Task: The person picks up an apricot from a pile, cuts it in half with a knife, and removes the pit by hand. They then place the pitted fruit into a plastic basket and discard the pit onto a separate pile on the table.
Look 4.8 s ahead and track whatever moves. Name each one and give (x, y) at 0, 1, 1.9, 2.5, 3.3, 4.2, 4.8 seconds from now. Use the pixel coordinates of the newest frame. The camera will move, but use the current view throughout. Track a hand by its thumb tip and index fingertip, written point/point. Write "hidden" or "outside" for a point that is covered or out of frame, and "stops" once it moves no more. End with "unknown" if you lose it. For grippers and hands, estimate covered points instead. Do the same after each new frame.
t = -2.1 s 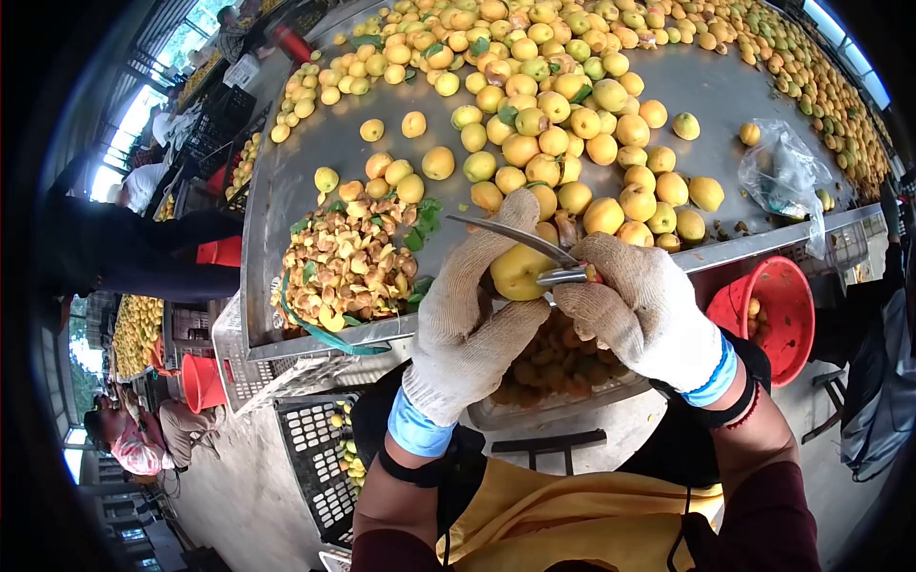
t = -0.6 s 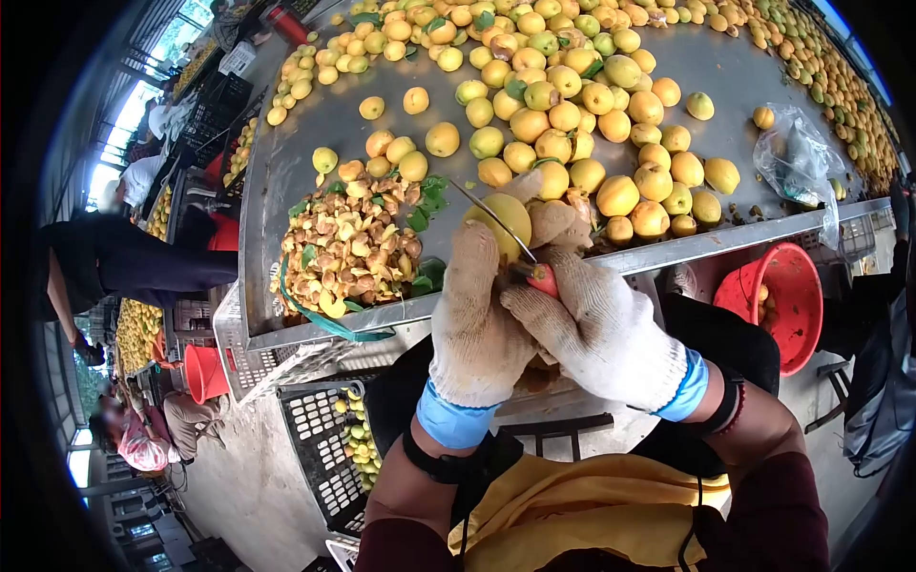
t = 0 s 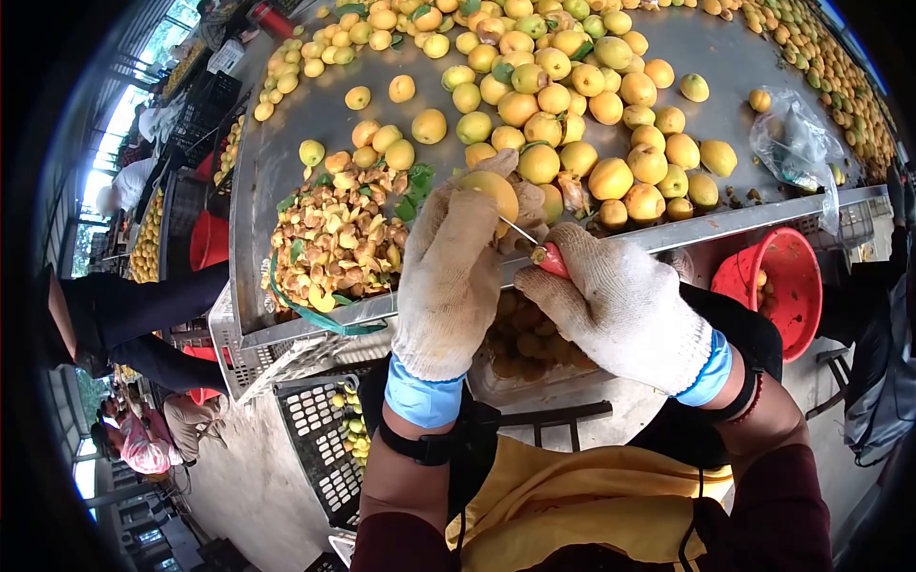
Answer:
red-handled curved knife: (538, 249) (548, 222) (526, 222) (529, 209) (694, 82) (666, 71) (644, 71)
yellow apricot: (487, 202) (517, 191) (504, 195) (500, 197) (539, 219) (518, 212) (513, 230)
left hand: (438, 185)/(499, 163) (494, 174)/(530, 165) (476, 174)/(511, 172) (466, 180)/(499, 156) (555, 214)/(540, 179) (528, 207)/(521, 179) (538, 225)/(507, 190)
right hand: (529, 281)/(546, 248) (543, 255)/(556, 246) (527, 250)/(540, 225) (525, 237)/(526, 266) (612, 62)/(593, 79) (578, 66)/(546, 93) (607, 65)/(532, 102)

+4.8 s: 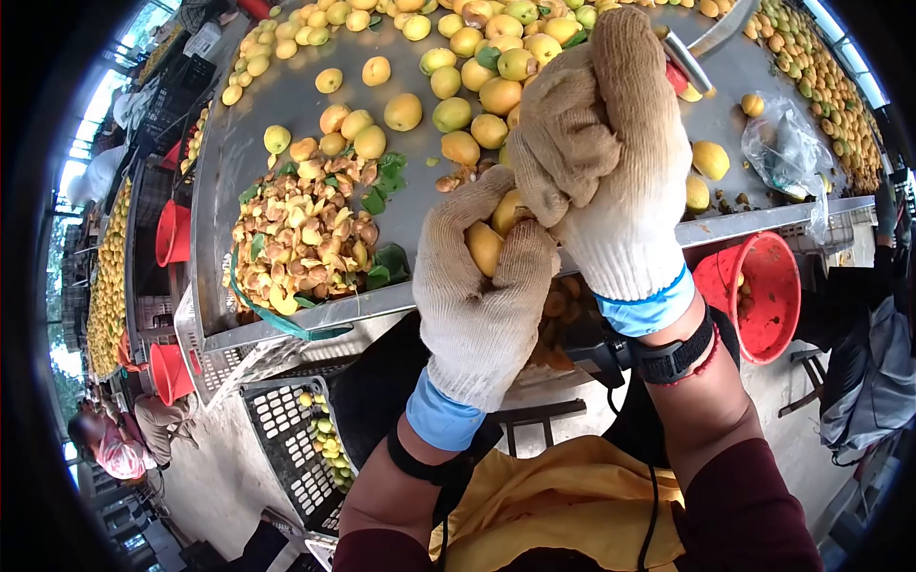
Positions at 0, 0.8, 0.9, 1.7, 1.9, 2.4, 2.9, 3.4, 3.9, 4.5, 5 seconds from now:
red-handled curved knife: (684, 63) (527, 74) (475, 125) (649, 90) (661, 82) (615, 127) (590, 254) (766, 347) (845, 363) hidden hidden
yellow apricot: (499, 233) (452, 155) (445, 156) (544, 337) hidden hidden hidden hidden hidden hidden hidden
orange-yellow apricot: (459, 147) (459, 147) (459, 147) (459, 147) (465, 147) (482, 148) (501, 200) (765, 316) (848, 414) (813, 420) (763, 465)
left hand: (529, 228)/(495, 186) (444, 148)/(445, 136) (430, 157)/(432, 142) (471, 212)/(465, 191) (465, 142)/(454, 119) (457, 114)/(508, 124) (537, 248)/(523, 129) (774, 384)/(792, 266) (839, 459)/(868, 390) (809, 461)/(844, 370) (761, 506)/(807, 418)
right hand: (640, 49)/(543, 83) (487, 106)/(498, 126) (457, 160)/(490, 159) (629, 108)/(605, 108) (649, 98)/(623, 105) (623, 145)/(589, 191) (599, 277)/(613, 246) (776, 360)/(795, 334) (836, 379)/(837, 373) unknown

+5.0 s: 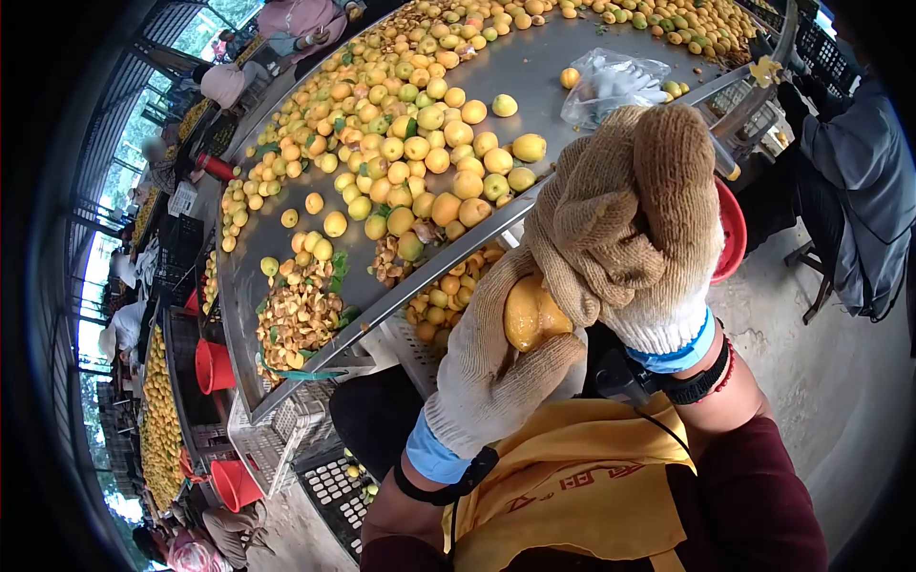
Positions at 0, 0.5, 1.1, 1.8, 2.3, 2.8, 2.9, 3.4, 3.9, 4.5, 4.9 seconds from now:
red-handled curved knife: (720, 143) (442, 146) (374, 203) (388, 127) (354, 179) (328, 196) (317, 201) (320, 185) (324, 175) (335, 155) (332, 158)
orange-yellow apricot: (535, 313) (429, 323) (392, 292) (365, 268) (370, 282) (382, 288) (384, 289) (395, 295) (396, 292) (334, 257) (337, 253)
left hand: (570, 353)/(525, 254) (473, 335)/(397, 253) (404, 314)/(412, 274) (383, 281)/(377, 241) (394, 294)/(389, 258) (386, 282)/(393, 274) (391, 287)/(393, 275) (381, 291)/(394, 266) (376, 285)/(395, 273) (317, 263)/(335, 233) (331, 261)/(335, 231)
right hand: (702, 153)/(592, 116) (468, 161)/(361, 183) (382, 169)/(355, 205) (393, 139)/(341, 165) (347, 183)/(318, 195) (306, 228)/(305, 225) (301, 233)/(294, 232) (314, 193)/(314, 230) (324, 180)/(331, 209) (320, 153)/(313, 186) (309, 165)/(310, 188)

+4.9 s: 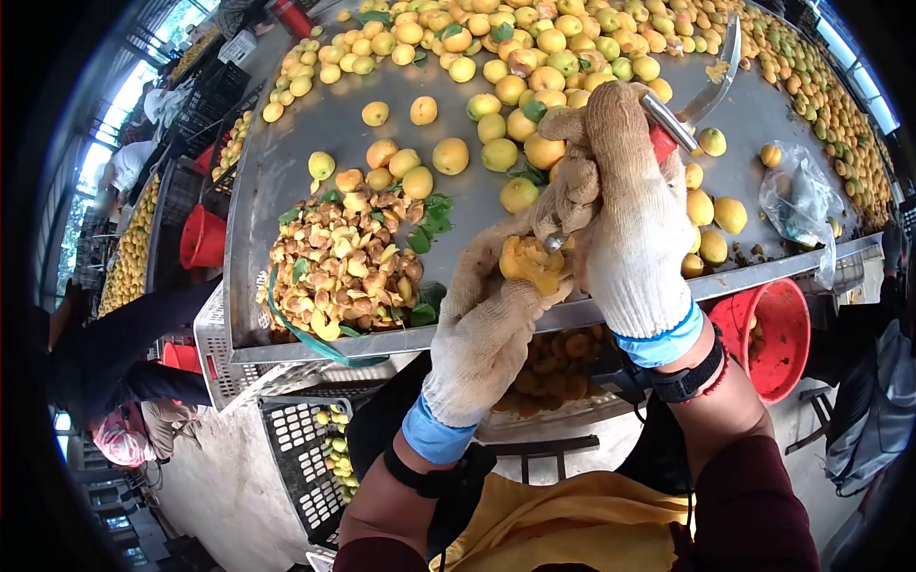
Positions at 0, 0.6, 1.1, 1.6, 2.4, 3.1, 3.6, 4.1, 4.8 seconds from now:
red-handled curved knife: (670, 124) (593, 177) (583, 168) (595, 148) (514, 179) (470, 272) (499, 250) (493, 307) (544, 273)
orange-yellow apricot: (531, 263) (523, 307) (521, 276) (518, 251) (448, 238) (417, 250) (440, 257) (427, 288) (431, 259)
left hand: (518, 274)/(525, 211) (497, 268)/(509, 235) (497, 256)/(504, 226) (513, 237)/(505, 215) (423, 226)/(432, 184) (371, 239)/(407, 191) (403, 253)/(430, 220) (334, 257)/(430, 213) (388, 265)/(451, 212)
right hand: (611, 93)/(555, 124) (529, 168)/(507, 168) (524, 160)/(493, 186) (568, 126)/(530, 156) (484, 224)/(474, 205) (485, 291)/(494, 272) (521, 262)/(521, 234) (511, 316)/(510, 286) (542, 297)/(548, 272)

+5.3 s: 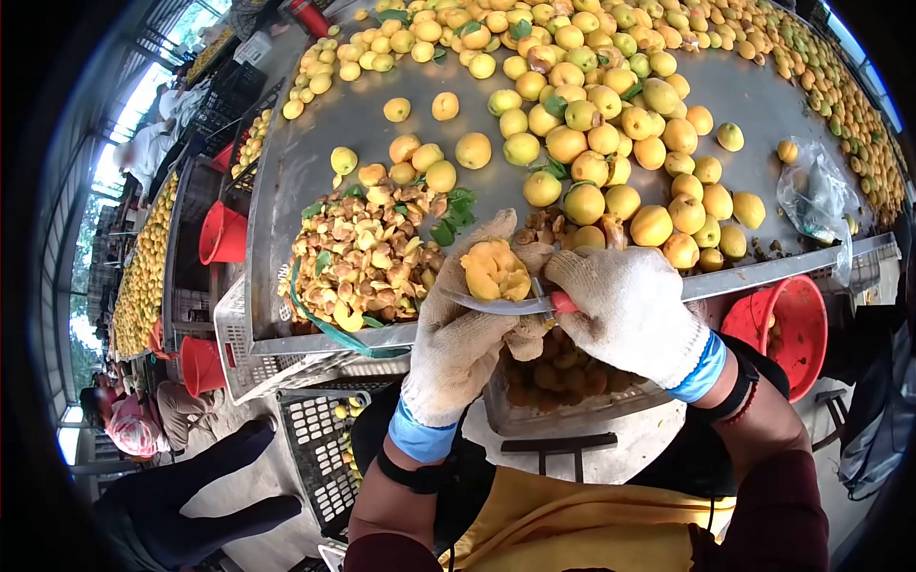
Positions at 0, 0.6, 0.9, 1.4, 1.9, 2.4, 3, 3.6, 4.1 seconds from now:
red-handled curved knife: (542, 300) (553, 297) (556, 277) (550, 249) (653, 179) (742, 155) (656, 212) (537, 262) (540, 228)
orange-yellow apricot: (495, 273) (504, 283) (504, 290) (452, 284) (583, 367) hidden hidden hidden hidden
greenish-yellow apricot: (584, 203) (584, 203) (584, 203) (584, 203) (584, 203) (590, 199) (521, 233) (490, 250) (495, 238)
left hand: (513, 304)/(503, 220) (540, 318)/(517, 236) (530, 330)/(519, 244) (472, 317)/(459, 233) (569, 398)/(559, 306) (604, 218)/(573, 196) (476, 200)/(548, 190) (462, 233)/(492, 197) (459, 228)/(479, 208)
right hand: (558, 299)/(560, 279) (570, 283)/(557, 257) (573, 265)/(561, 243) (558, 262)/(578, 248) (646, 212)/(649, 223) (740, 166)/(717, 177) (664, 231)/(618, 273) (512, 291)/(532, 238) (517, 254)/(520, 270)

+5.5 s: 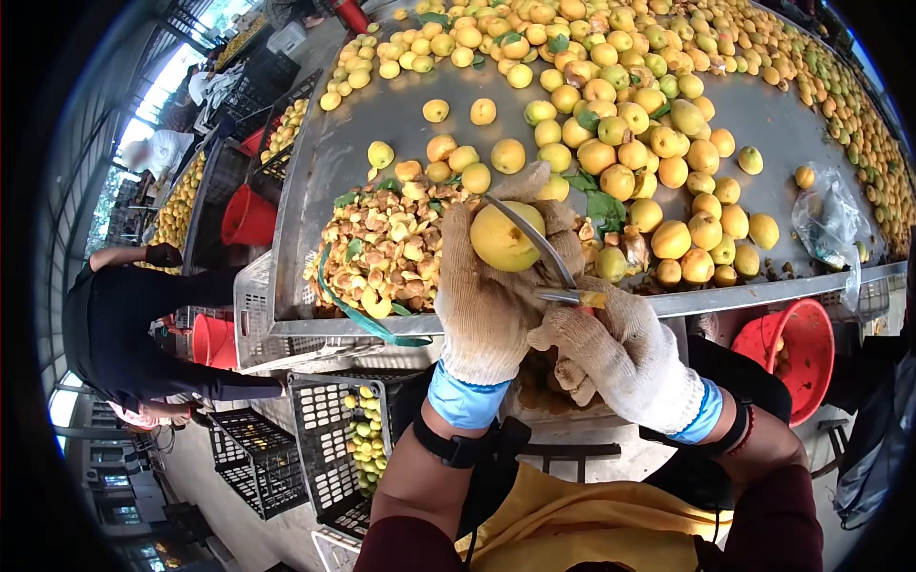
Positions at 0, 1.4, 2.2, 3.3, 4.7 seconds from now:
red-handled curved knife: (570, 293) (558, 314) (568, 278) (555, 263) (577, 261)
greenish-yellow apricot: (507, 235) (490, 273) (519, 236) (528, 232) (559, 236)
left hand: (442, 211)/(525, 178) (381, 234)/(509, 195) (528, 247)/(514, 192) (503, 227)/(552, 210) (527, 210)/(563, 199)
right hand: (554, 322)/(538, 316) (550, 334)/(581, 322) (556, 303)/(559, 310) (542, 292)/(553, 296) (563, 299)/(571, 315)

